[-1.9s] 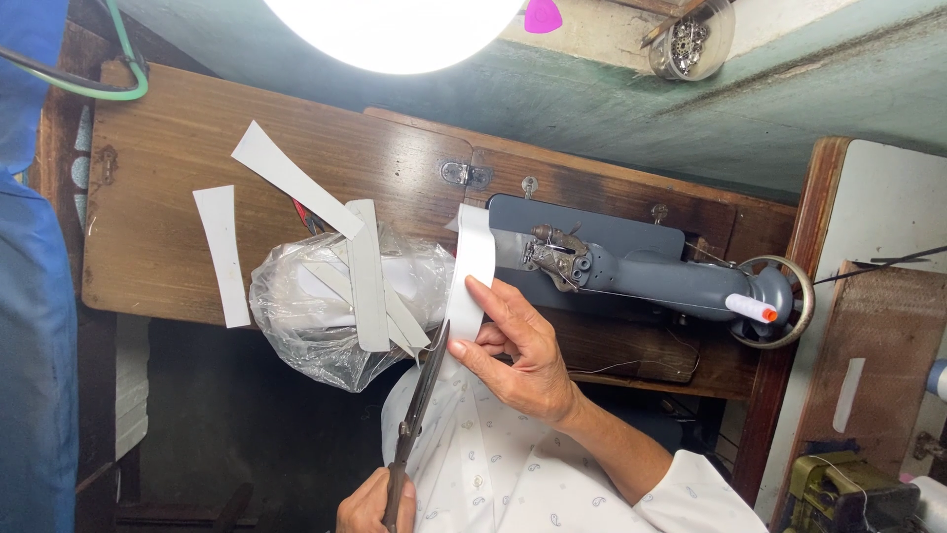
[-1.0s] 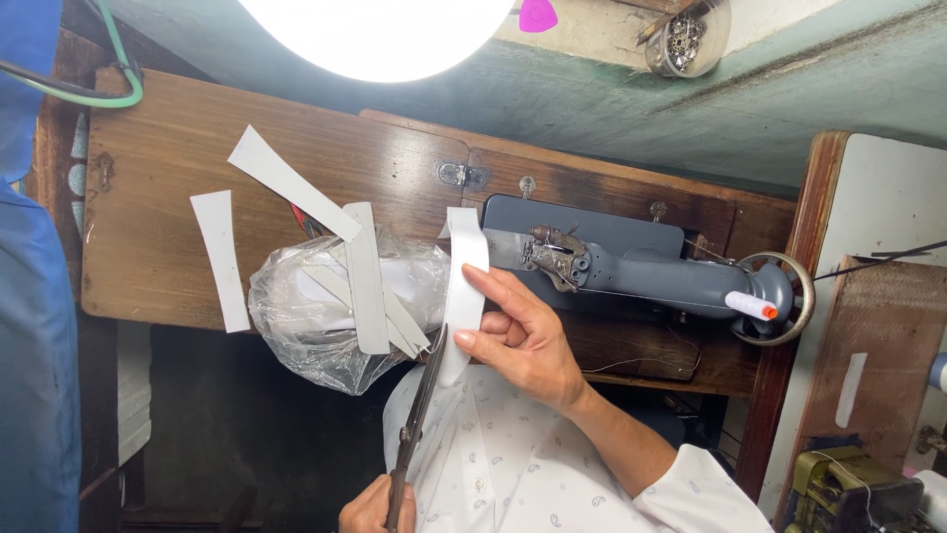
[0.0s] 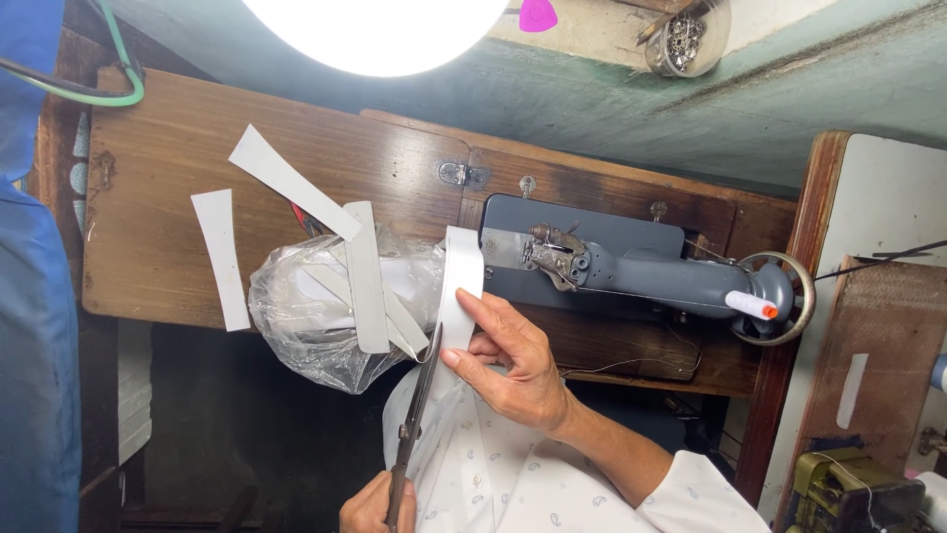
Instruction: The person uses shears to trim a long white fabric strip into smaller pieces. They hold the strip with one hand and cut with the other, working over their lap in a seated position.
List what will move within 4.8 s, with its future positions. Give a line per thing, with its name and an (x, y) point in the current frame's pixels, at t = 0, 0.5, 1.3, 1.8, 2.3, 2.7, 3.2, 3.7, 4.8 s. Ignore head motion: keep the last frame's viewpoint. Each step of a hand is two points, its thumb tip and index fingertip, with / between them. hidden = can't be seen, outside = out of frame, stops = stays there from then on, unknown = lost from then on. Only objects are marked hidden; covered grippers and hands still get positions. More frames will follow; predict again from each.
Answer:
left hand: (404, 481)/(407, 506) (407, 480)/(413, 494) (403, 484)/(403, 515) (411, 482)/(417, 490) (407, 481)/(408, 507) (406, 482)/(409, 506) (412, 481)/(419, 489) (405, 481)/(407, 508) (407, 475)/(412, 499)
right hand: (451, 356)/(460, 300) (455, 342)/(471, 283) (464, 345)/(473, 283) (460, 350)/(475, 298) (458, 354)/(473, 300) (464, 337)/(481, 273) (459, 350)/(477, 295) (457, 354)/(471, 298) (452, 360)/(472, 302)

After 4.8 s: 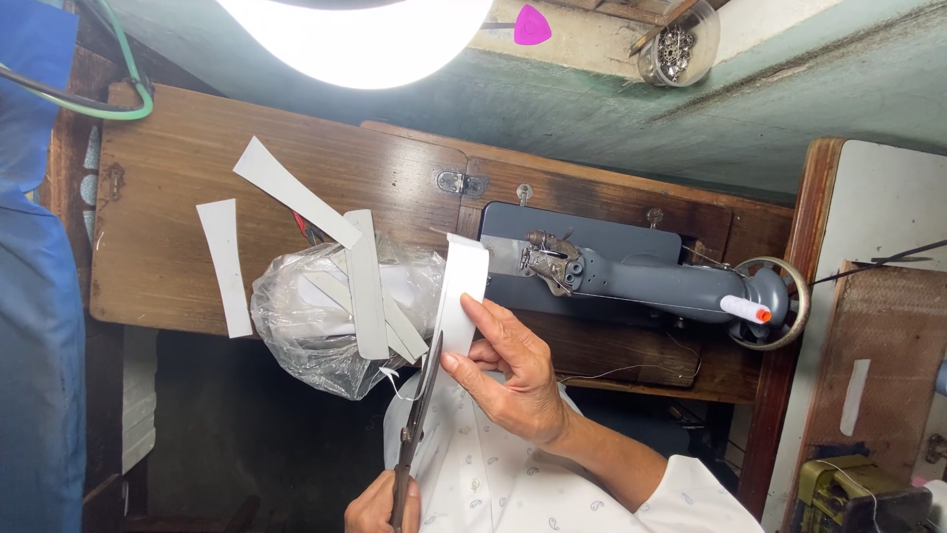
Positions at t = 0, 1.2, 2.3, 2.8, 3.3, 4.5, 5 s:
long white fabric strip: (460, 301) (463, 304) (468, 285) (473, 286) (463, 301) (488, 278) (489, 284)
right hand: (448, 362)/(467, 305) (453, 353)/(470, 295) (457, 350)/(476, 292) (460, 353)/(478, 297) (454, 367)/(470, 316) (469, 352)/(490, 296) (472, 357)/(492, 303)

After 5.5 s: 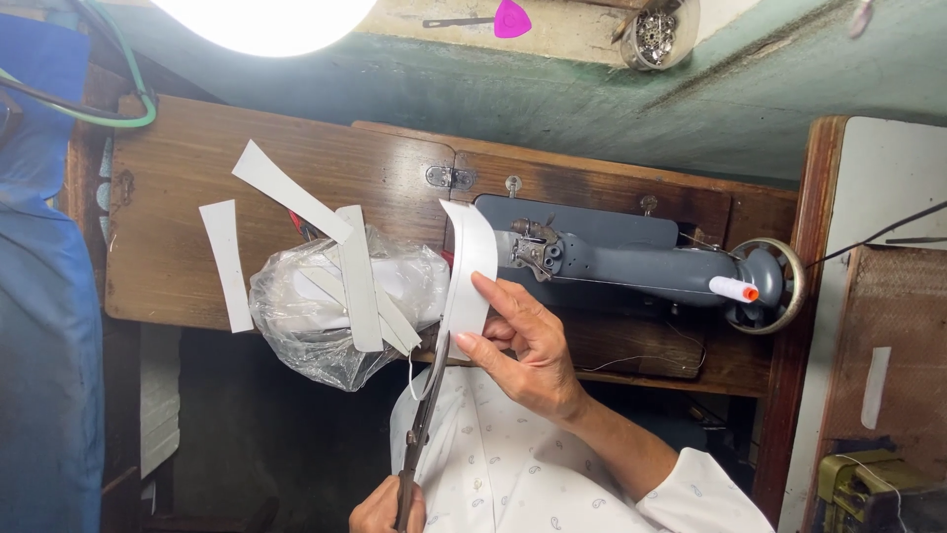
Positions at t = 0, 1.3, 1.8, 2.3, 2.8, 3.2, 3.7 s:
long white fabric strip: (469, 287) (489, 281) (486, 286) (482, 287) (479, 294) (479, 295) (469, 304)
left hand: (406, 485)/(410, 513) (421, 481)/(425, 508) (424, 476)/(429, 493) (417, 478)/(421, 507) (424, 480)/(430, 492) stops
right hand: (462, 343)/(477, 284) (479, 345)/(495, 288) (475, 354)/(493, 298) (475, 352)/(490, 298) (473, 347)/(493, 293) (472, 349)/(491, 296) (467, 358)/(481, 308)

